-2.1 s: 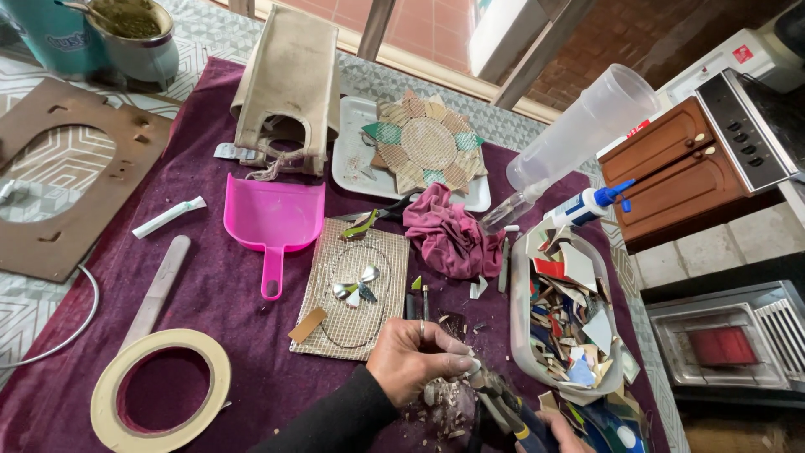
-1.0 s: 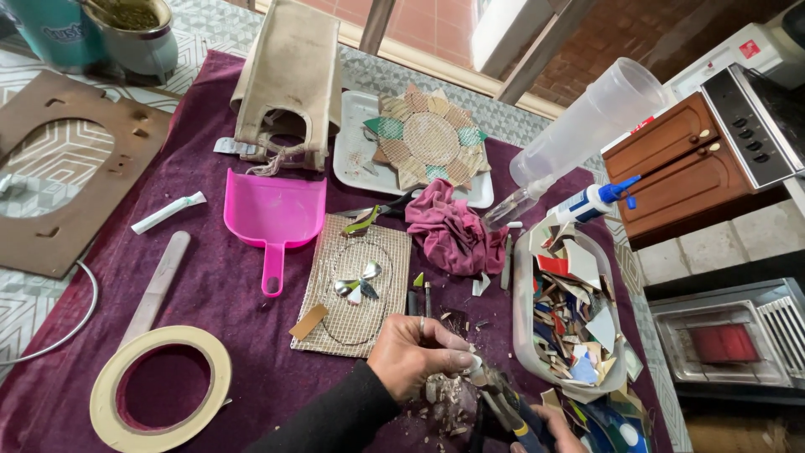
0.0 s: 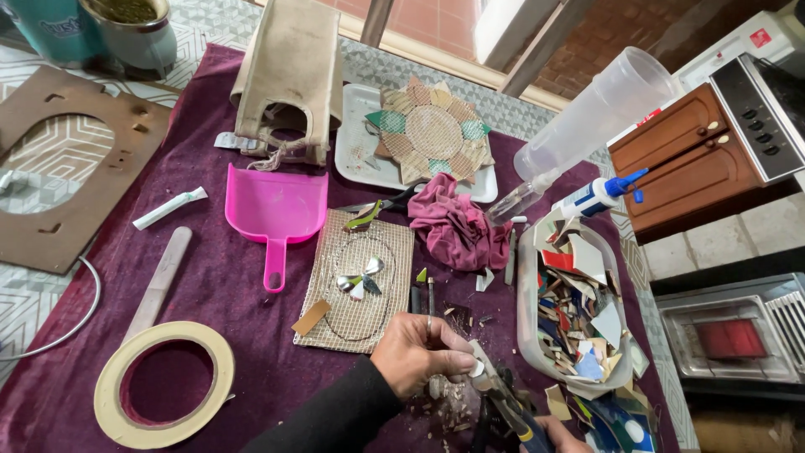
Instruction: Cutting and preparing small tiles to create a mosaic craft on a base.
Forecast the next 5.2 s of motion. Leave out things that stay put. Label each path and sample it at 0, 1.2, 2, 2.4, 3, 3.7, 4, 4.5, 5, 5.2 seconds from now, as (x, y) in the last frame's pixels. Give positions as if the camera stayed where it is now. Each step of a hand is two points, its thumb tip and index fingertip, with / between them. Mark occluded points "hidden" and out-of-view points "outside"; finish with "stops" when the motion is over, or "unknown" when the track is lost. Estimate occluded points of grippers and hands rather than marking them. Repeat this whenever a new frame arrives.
small white tile piece: (477, 369) (480, 358) (479, 358) (474, 350) (477, 362) (475, 367) (475, 364) (477, 362) (476, 361) (479, 369)
left hand: (468, 361)/(466, 358) (470, 354)/(466, 351) (470, 354)/(470, 348) (465, 351)/(470, 339) (469, 356)/(468, 348) stops
right hand: (526, 447)/(528, 421) (522, 441)/(523, 411) (526, 441)/(528, 411) (543, 440)/(535, 408) (526, 438)/(528, 409) (522, 449)/(520, 420) (524, 452)/(520, 423) (524, 445)/(525, 413) (524, 451)/(522, 421) outside/(523, 428)

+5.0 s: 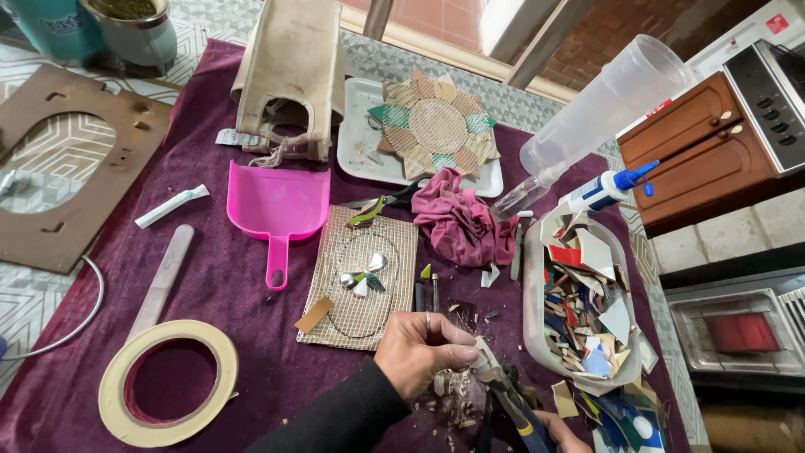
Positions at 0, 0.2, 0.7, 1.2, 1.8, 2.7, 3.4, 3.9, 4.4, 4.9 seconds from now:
small white tile piece: (479, 357) (483, 365) (480, 357) (480, 362) (481, 362) (480, 363) (476, 365) (481, 366) (474, 373) (479, 359)
left hand: (472, 355)/(468, 347) (473, 354)/(472, 346) (472, 353)/(471, 345) (472, 355)/(471, 350) (474, 355)/(476, 349) (476, 358)/(479, 350) (473, 361)/(477, 353) (476, 363)/(482, 354) (472, 369)/(479, 360) (470, 351)/(471, 346)

